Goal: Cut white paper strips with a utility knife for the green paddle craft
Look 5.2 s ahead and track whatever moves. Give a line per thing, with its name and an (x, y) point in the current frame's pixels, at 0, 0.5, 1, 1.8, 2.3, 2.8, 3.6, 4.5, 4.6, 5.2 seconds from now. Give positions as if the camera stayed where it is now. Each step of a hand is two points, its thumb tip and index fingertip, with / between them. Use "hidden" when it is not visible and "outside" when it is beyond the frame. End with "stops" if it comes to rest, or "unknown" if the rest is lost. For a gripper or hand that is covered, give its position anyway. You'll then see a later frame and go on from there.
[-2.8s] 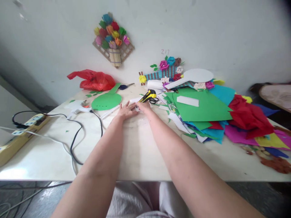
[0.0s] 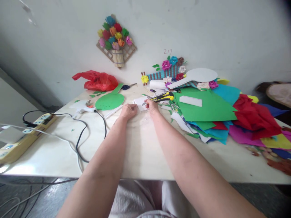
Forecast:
yellow and black utility knife: (161, 97) (160, 97) (160, 97) (162, 98) hidden hidden (153, 98) (149, 97) stops
small white paper sheet: (141, 104) (141, 104) (141, 104) (142, 104) (142, 106) (143, 110) (142, 111) (144, 113) stops
narrow white paper strip: (134, 107) (130, 105) (125, 104) (122, 109) (122, 109) (122, 109) (122, 109) hidden hidden hidden
left hand: (135, 109)/(137, 106) (125, 108)/(128, 103) (123, 105)/(124, 102) (146, 113)/(140, 103) (141, 112)/(137, 102) (145, 117)/(139, 100) (145, 118)/(137, 99) (142, 113)/(135, 104) stops

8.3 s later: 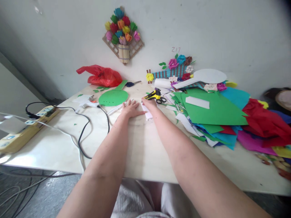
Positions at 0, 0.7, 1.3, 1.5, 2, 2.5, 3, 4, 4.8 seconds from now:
left hand: (146, 112)/(139, 103) (146, 112)/(139, 103) (147, 115)/(140, 103) (148, 116)/(141, 103) stops

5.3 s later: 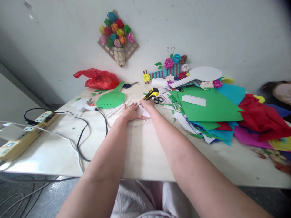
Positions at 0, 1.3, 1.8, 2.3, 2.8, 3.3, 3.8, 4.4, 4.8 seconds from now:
left hand: (147, 118)/(141, 105) (147, 118)/(141, 105) (147, 117)/(141, 105) (146, 118)/(141, 105) (146, 118)/(142, 106) (146, 116)/(141, 105) (144, 112)/(138, 104) stops

